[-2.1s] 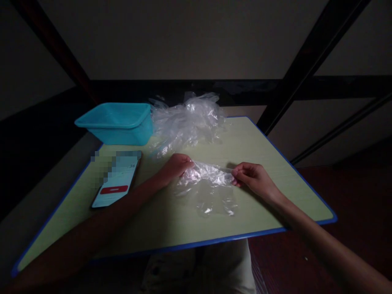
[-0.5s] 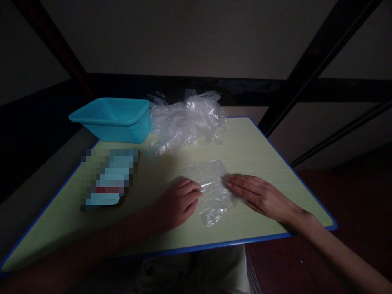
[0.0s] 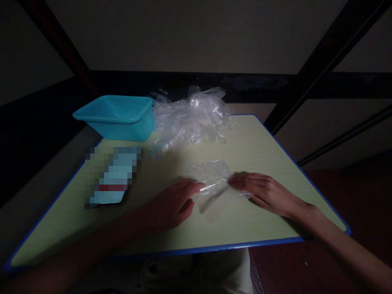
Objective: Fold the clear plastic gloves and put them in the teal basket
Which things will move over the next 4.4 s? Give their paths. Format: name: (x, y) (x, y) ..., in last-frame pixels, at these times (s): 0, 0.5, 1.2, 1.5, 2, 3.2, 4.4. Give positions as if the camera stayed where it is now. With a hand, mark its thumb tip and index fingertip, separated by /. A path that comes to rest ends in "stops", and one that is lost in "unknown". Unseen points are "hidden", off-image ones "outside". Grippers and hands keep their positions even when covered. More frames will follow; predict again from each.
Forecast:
clear plastic glove: (214, 180) (213, 179) (209, 174) (208, 174) (207, 174) (205, 171) (212, 172)
left hand: (190, 201)/(205, 190) (199, 204)/(205, 186) (193, 186)/(196, 182) (193, 184)/(195, 180) (188, 168)/(186, 173) (191, 189)/(185, 172) (208, 169)/(211, 165)
right hand: (242, 193)/(227, 189) (237, 181)/(231, 187) (219, 164)/(230, 172) (218, 163)/(227, 170) (218, 160)/(224, 167) (221, 157)/(218, 152) (221, 160)/(217, 155)

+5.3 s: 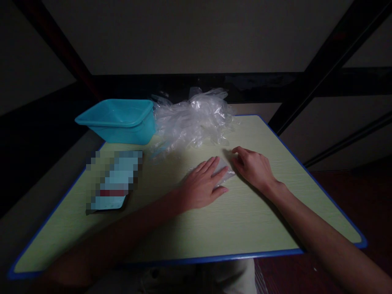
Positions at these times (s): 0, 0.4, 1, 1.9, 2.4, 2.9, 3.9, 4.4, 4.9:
clear plastic glove: (219, 171) (218, 171) (218, 171) (220, 172) (220, 172) (216, 177) (215, 175) (209, 176) (205, 178)
left hand: (226, 190)/(227, 171) (226, 193)/(228, 176) (227, 194)/(232, 174) (226, 201)/(229, 177) unknown
right hand: (235, 159)/(231, 155) (228, 167)/(214, 159) (224, 165)/(214, 155) (227, 165)/(217, 156) (227, 165)/(216, 156) (210, 187)/(206, 160) (211, 188)/(212, 151) (211, 190)/(207, 160) (211, 191)/(208, 162)

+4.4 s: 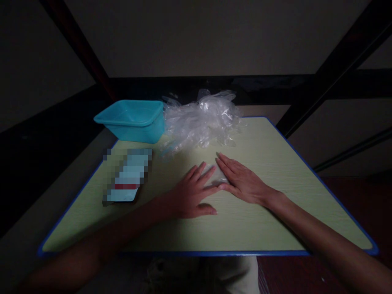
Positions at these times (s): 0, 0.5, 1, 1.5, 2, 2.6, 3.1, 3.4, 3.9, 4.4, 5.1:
left hand: (217, 217)/(222, 187) (205, 221)/(215, 190) (203, 220)/(214, 186) (202, 215)/(209, 186) (203, 214)/(209, 188) (202, 200)/(204, 171) (216, 160)/(213, 150) (220, 172)/(215, 154) (212, 164)/(205, 146) (211, 169)/(204, 148) (210, 168)/(202, 148)
right hand: (218, 189)/(214, 160) (217, 189)/(215, 161) (231, 171)/(224, 151) (239, 180)/(235, 177) (237, 176)/(233, 179) (234, 173)/(229, 178) (240, 165)/(236, 175) (237, 160)/(237, 168) (228, 167)/(229, 151) stops

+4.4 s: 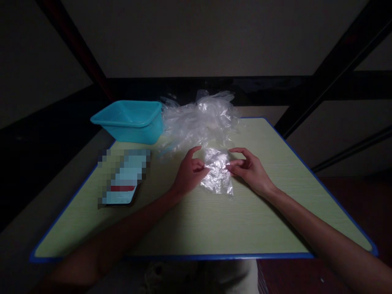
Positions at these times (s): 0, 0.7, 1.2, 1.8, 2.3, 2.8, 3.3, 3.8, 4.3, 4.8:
clear plastic glove: (217, 171) (217, 171) (217, 167) (220, 172) (223, 175) (225, 175) (222, 172) (224, 171) (222, 166) (219, 165)
left hand: (210, 170)/(202, 149) (208, 170)/(200, 149) (208, 168)/(200, 149) (208, 168)/(201, 144) (210, 162)/(208, 159) (214, 170)/(211, 175) (214, 168)/(210, 170) (217, 172)/(214, 172) (224, 177)/(222, 176) (221, 175)/(219, 176)
right hand: (226, 168)/(230, 153) (225, 170)/(230, 155) (225, 170)/(230, 155) (230, 167)/(228, 152) (235, 165)/(233, 144) (235, 160)/(238, 137) (227, 170)/(227, 168) (230, 162)/(230, 165) (231, 159)/(233, 161) (224, 170)/(224, 164)

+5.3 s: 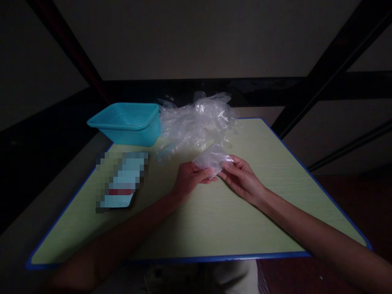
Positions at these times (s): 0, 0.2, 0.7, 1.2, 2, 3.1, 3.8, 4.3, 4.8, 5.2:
clear plastic glove: (213, 161) (206, 160) (210, 163) (209, 173) (210, 173) (215, 165) (218, 166) (221, 165) (212, 178) (205, 168)
left hand: (217, 170)/(214, 171) (211, 167)/(209, 169) (203, 159)/(203, 161) (205, 161)/(202, 167) (203, 156)/(200, 166) (212, 174)/(210, 177) (213, 174)/(213, 175) (217, 183)/(219, 182) (209, 165)/(207, 171) (201, 158)/(199, 163)
right hand: (222, 165)/(221, 160) (214, 155)/(214, 156) (217, 157)/(218, 160) (209, 166)/(209, 166) (214, 159)/(214, 168) (222, 152)/(221, 161) (224, 151)/(224, 161) (226, 149)/(226, 158) (212, 160)/(214, 168) (207, 166)/(211, 168)

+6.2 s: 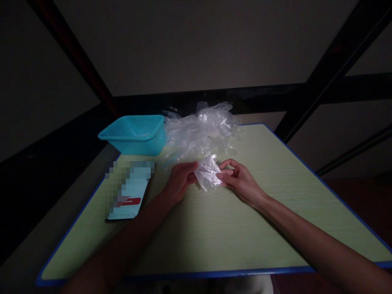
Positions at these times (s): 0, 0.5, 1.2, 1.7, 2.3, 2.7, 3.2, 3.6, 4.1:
clear plastic glove: (208, 173) (209, 176) (213, 174) (216, 171) (219, 169) (218, 170) (219, 171) (218, 172) (228, 161)
teal plastic basket: (135, 135) (135, 135) (135, 135) (135, 135) (135, 135) (135, 135) (137, 135) (135, 136) (147, 129)
left hand: (204, 163)/(202, 167) (206, 165)/(203, 169) (212, 170)/(209, 172) (215, 181)/(214, 180) (198, 161)/(198, 164) (130, 141)/(134, 142) (125, 132)/(129, 135) (123, 132)/(129, 135) (140, 140)/(136, 140)
right hand: (215, 174)/(221, 170) (216, 180)/(212, 164) (215, 180)/(209, 162) (218, 176)/(214, 158) (219, 172)/(216, 156) (219, 173)/(214, 157) (218, 173)/(214, 158) (217, 174)/(215, 159) (227, 161)/(228, 149)

